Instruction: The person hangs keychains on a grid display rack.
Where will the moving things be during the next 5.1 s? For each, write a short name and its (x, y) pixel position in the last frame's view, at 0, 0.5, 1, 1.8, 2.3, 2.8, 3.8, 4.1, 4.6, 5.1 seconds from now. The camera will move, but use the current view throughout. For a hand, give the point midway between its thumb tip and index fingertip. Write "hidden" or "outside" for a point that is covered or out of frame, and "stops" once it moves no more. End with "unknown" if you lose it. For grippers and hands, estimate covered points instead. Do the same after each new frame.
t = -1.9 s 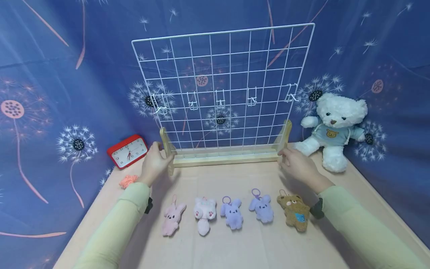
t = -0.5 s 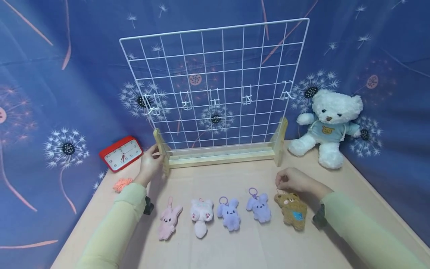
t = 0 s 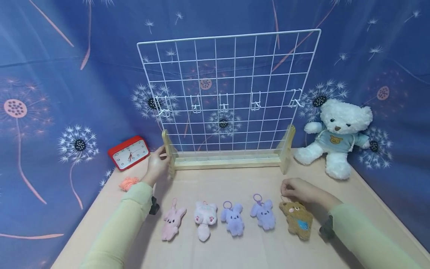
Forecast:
brown bear plush keychain: (297, 219) (298, 219) (299, 214) (291, 178) (295, 156) (295, 140) (294, 130) (295, 128) (292, 128) (290, 126)
right hand: (288, 195) (289, 191) (294, 183) (296, 154) (303, 133) (306, 115) (308, 99) (306, 99) stops

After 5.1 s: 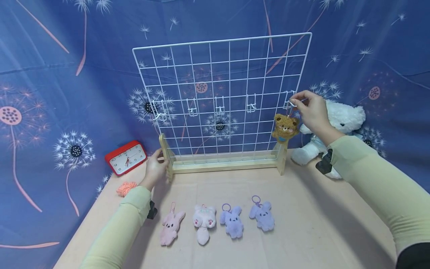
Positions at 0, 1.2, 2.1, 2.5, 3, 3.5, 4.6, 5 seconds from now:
right hand: (298, 98) (304, 103) (295, 128) (279, 145) (267, 164) (260, 186) (260, 200) (262, 200)

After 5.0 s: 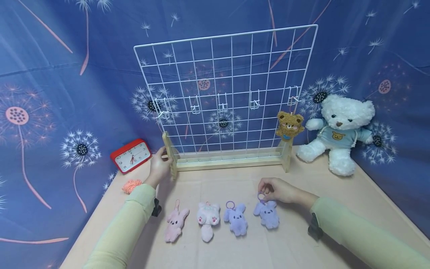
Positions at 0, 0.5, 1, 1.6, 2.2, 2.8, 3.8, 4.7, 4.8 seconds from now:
purple bunny plush keychain: (267, 214) (267, 214) (267, 214) (265, 205) (259, 187) (253, 171) (252, 152) (254, 136) (253, 134)
right hand: (266, 198) (268, 195) (269, 192) (268, 183) (264, 170) (260, 155) (259, 131) (265, 109) (265, 107)

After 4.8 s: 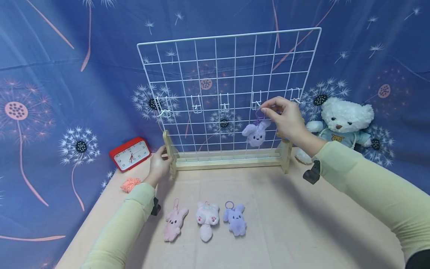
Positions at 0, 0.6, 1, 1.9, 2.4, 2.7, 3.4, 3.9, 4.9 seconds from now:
purple bunny plush keychain: (255, 134) (256, 129) (256, 128) (252, 125) stops
right hand: (267, 108) (268, 102) (267, 100) (264, 99) (265, 100) (268, 99) (267, 122) (243, 153) (234, 200)

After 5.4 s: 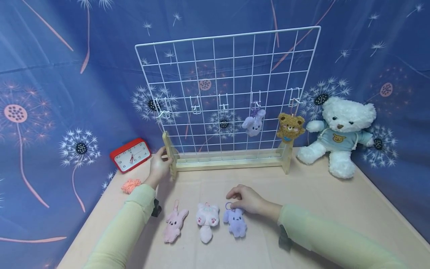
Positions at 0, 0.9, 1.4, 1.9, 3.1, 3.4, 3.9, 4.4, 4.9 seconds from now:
purple bunny plush keychain: (236, 222) (236, 222) (236, 222) (236, 222) (233, 203) (232, 197) (228, 185) (226, 175) (226, 164)
right hand: (233, 205) (235, 207) (237, 204) (236, 200) (236, 184) (236, 179) (233, 171) (230, 159) (231, 147)

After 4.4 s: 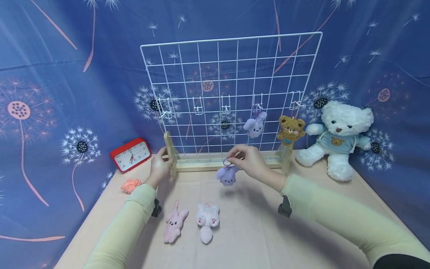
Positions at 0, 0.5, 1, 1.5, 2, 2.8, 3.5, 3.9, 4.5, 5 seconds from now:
purple bunny plush keychain: (227, 176) (228, 164) (229, 156) (227, 148) (227, 140) (224, 132) (225, 129) stops
right hand: (232, 160) (233, 148) (235, 137) (235, 128) (235, 119) (232, 110) (233, 106) (232, 105) (236, 105) (241, 112)

